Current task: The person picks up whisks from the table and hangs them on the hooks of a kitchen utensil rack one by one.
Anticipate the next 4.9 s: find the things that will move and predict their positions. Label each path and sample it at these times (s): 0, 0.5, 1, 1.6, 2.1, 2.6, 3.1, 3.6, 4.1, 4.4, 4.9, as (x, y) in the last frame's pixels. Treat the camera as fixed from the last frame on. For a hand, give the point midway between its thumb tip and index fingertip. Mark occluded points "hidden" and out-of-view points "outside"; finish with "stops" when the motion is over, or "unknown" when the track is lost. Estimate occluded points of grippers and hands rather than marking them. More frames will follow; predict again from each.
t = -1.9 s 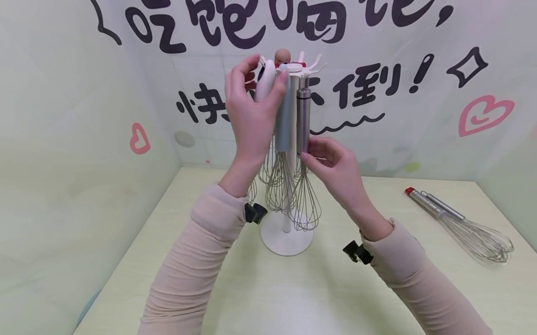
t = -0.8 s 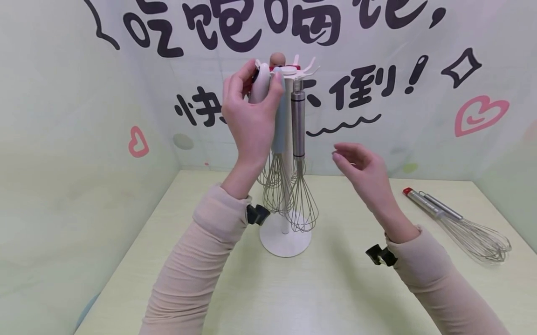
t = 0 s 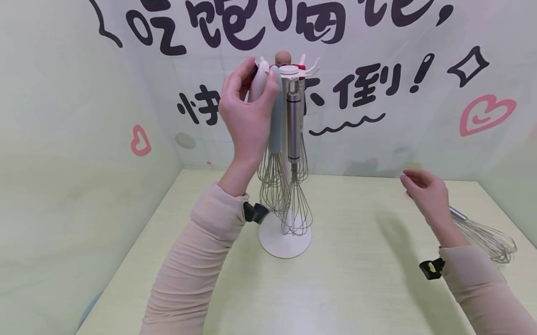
red-capped steel whisk: (462, 232) (462, 232) (462, 232) (462, 232) (441, 213) (444, 217) (444, 218) (441, 221) (439, 221) (437, 218) (428, 213)
left hand: (260, 67) (257, 67) (253, 65) (252, 65) (249, 69) (258, 72) (265, 72) stops
right hand: (393, 174) (412, 185) (430, 194) (431, 198) (429, 204) (430, 208) (430, 211) (425, 216) (422, 216) (421, 215) (413, 205)

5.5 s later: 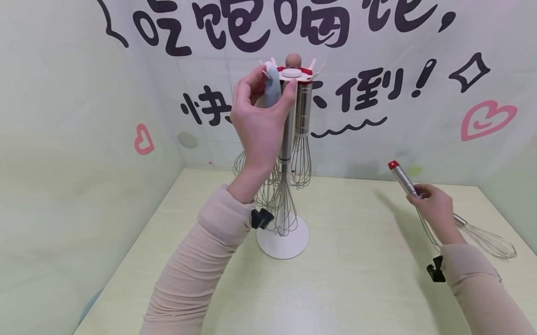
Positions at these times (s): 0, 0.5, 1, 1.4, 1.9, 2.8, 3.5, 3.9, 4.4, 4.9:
red-capped steel whisk: (418, 200) (402, 185) (386, 169) (380, 161) (372, 154) (356, 141) (344, 139) (343, 139) (340, 143) (322, 145)
right hand: (402, 191) (389, 173) (373, 159) (367, 152) (359, 144) (343, 131) (331, 131) (330, 131) (326, 134) (311, 138)

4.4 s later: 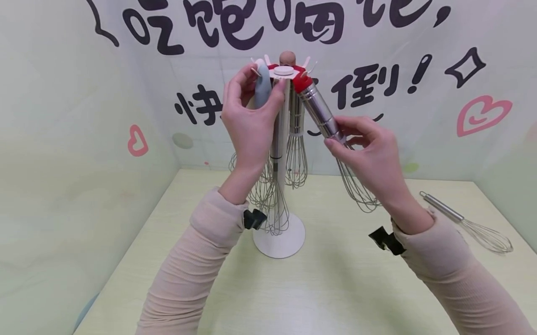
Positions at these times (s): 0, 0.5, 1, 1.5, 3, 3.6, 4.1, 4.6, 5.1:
red-capped steel whisk: (336, 141) (318, 144) (307, 144) (300, 143) stops
right hand: (321, 132) (307, 137) (297, 138) (293, 138) (391, 155) (427, 179) (441, 196) (450, 204) (448, 206)

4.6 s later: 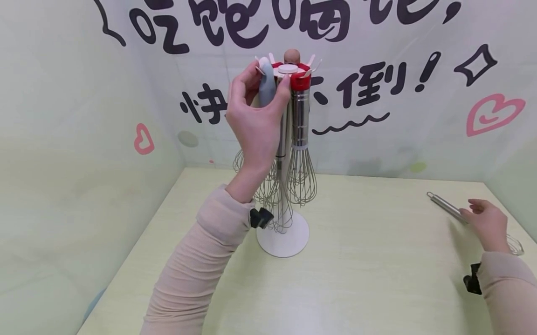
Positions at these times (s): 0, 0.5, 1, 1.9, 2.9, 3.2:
small steel whisk with loop: (462, 217) (462, 217) (469, 219) hidden (438, 189) (420, 172)

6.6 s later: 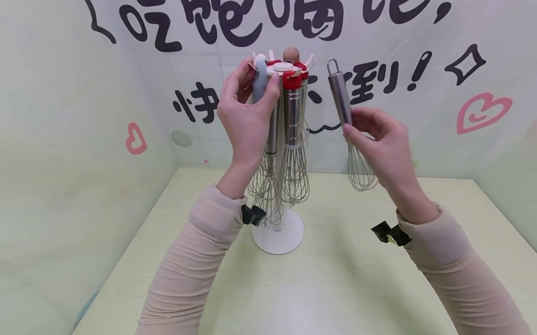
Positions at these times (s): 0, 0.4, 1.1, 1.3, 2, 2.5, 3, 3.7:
small steel whisk with loop: (349, 128) (342, 126) (333, 126) (331, 126) (321, 132) (314, 135) stops
right hand: (336, 122) (329, 120) (320, 119) (318, 120) (312, 127) (305, 131) (303, 134) (322, 129)

